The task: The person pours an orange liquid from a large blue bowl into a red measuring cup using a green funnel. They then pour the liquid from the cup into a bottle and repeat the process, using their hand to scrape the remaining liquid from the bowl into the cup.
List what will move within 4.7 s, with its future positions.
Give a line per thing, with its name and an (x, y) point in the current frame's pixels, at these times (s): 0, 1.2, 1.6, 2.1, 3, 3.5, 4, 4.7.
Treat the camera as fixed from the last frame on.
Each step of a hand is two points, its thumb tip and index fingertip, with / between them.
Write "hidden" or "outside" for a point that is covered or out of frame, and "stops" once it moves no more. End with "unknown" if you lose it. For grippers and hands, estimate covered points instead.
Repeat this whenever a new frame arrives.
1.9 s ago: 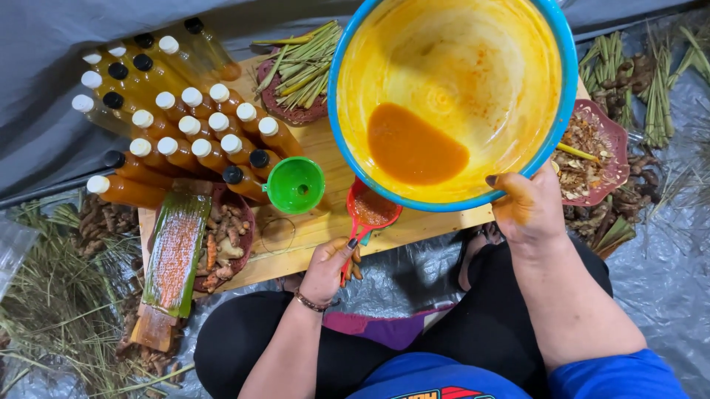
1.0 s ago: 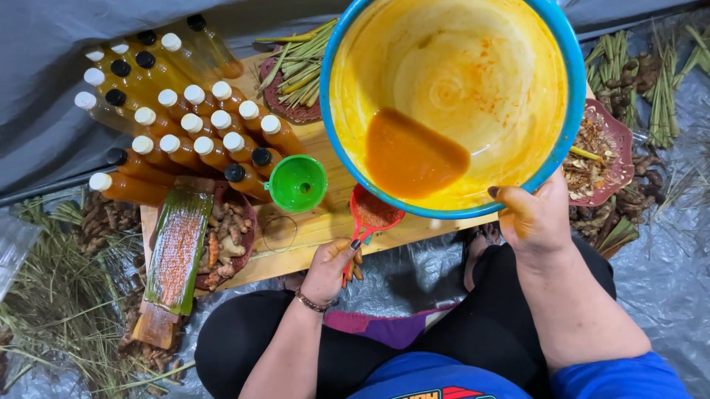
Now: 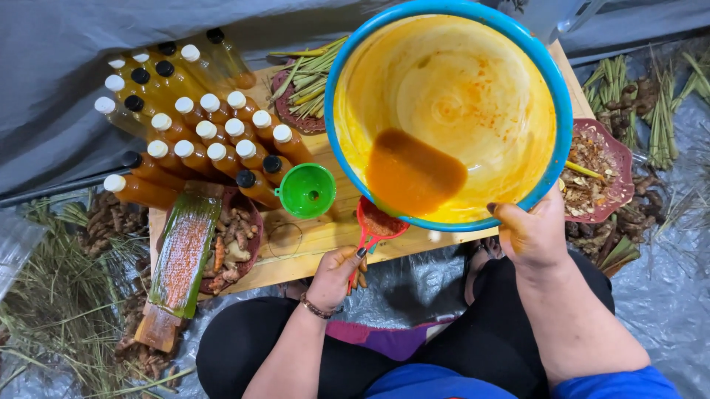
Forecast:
large blue-rimmed bowl: (448, 114) (444, 118) (443, 119) (439, 118) (436, 119) (435, 120) (434, 122) (448, 109)

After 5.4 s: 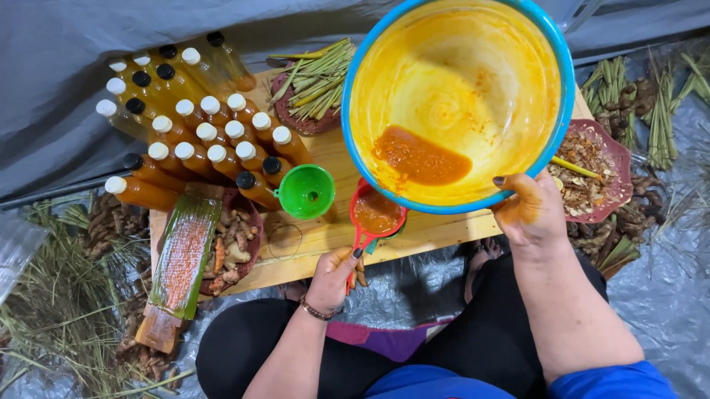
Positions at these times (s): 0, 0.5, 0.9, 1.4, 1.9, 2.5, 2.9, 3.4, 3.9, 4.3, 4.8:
large blue-rimmed bowl: (458, 100) (465, 97) (466, 98) (466, 99) (468, 96) (470, 95) (469, 93) (465, 96) (457, 110) (445, 111) (438, 116)
right hand: (498, 184)/(512, 144) (503, 183)/(515, 149) (503, 185)/(517, 148) (501, 186)/(516, 145) (498, 188)/(518, 144) (497, 190)/(523, 145) (502, 193)/(515, 147) (502, 203)/(519, 149) (486, 208)/(520, 155) stops

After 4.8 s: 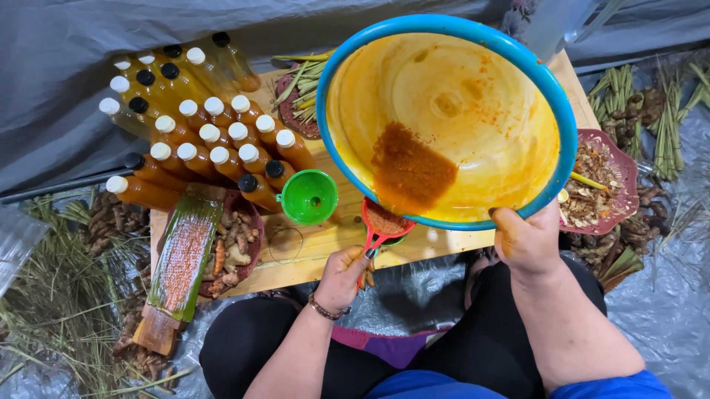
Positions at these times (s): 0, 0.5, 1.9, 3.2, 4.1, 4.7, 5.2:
large blue-rimmed bowl: (446, 122) (445, 125) (419, 136) (416, 139) (474, 91) (482, 122) (458, 133)
right hand: (492, 219)/(513, 164) (493, 220)/(510, 168) (489, 217)/(484, 182) (490, 211)/(533, 151) (509, 175)/(520, 142) (519, 175)/(530, 149) (501, 167)/(522, 130)

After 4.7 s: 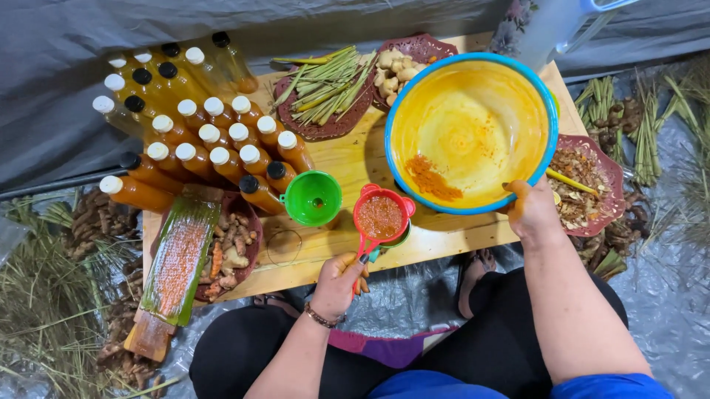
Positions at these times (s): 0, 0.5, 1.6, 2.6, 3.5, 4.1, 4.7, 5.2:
large blue-rimmed bowl: (472, 133) (447, 142) stops
small red strainer with handle: (380, 217) (384, 220) (390, 216) (388, 217) (387, 215) (396, 220) stops
left hand: (363, 260)/(366, 277) (365, 263)/(369, 281) (371, 263)/(374, 274) (367, 262)/(370, 274) (368, 257)/(371, 272) (377, 264)/(380, 274) stops
right hand: (508, 184)/(518, 160) (495, 177)/(517, 143) (414, 194)/(409, 191) (424, 196)/(425, 201) (436, 189)/(454, 196) (395, 175)/(393, 196) (398, 173)/(400, 210) (394, 172)/(398, 212)

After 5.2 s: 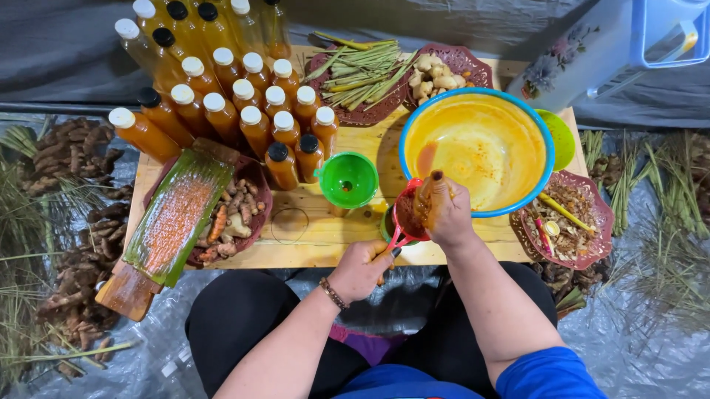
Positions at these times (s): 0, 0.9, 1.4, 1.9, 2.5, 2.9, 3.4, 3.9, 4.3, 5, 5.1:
right hand: (441, 166)/(432, 206) (433, 175)/(427, 212) (429, 178)/(426, 215) (478, 147)/(479, 162) (393, 217)/(393, 205) (391, 226)/(399, 226) (387, 209)/(404, 226) (414, 181)/(422, 188) (424, 173)/(418, 193) (413, 184)/(416, 185) (418, 180)/(419, 183)

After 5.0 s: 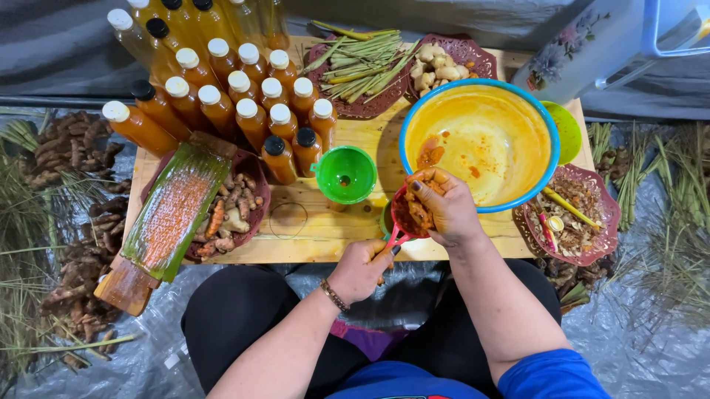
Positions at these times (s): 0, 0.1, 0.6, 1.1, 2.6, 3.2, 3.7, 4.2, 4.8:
right hand: (414, 181)/(417, 182) (419, 177)/(420, 180) (449, 164)/(439, 200) (447, 163)/(442, 209) (436, 163)/(438, 206) (436, 165)/(440, 204) (439, 164)/(443, 202) (436, 165)/(440, 204) (460, 141)/(461, 165)

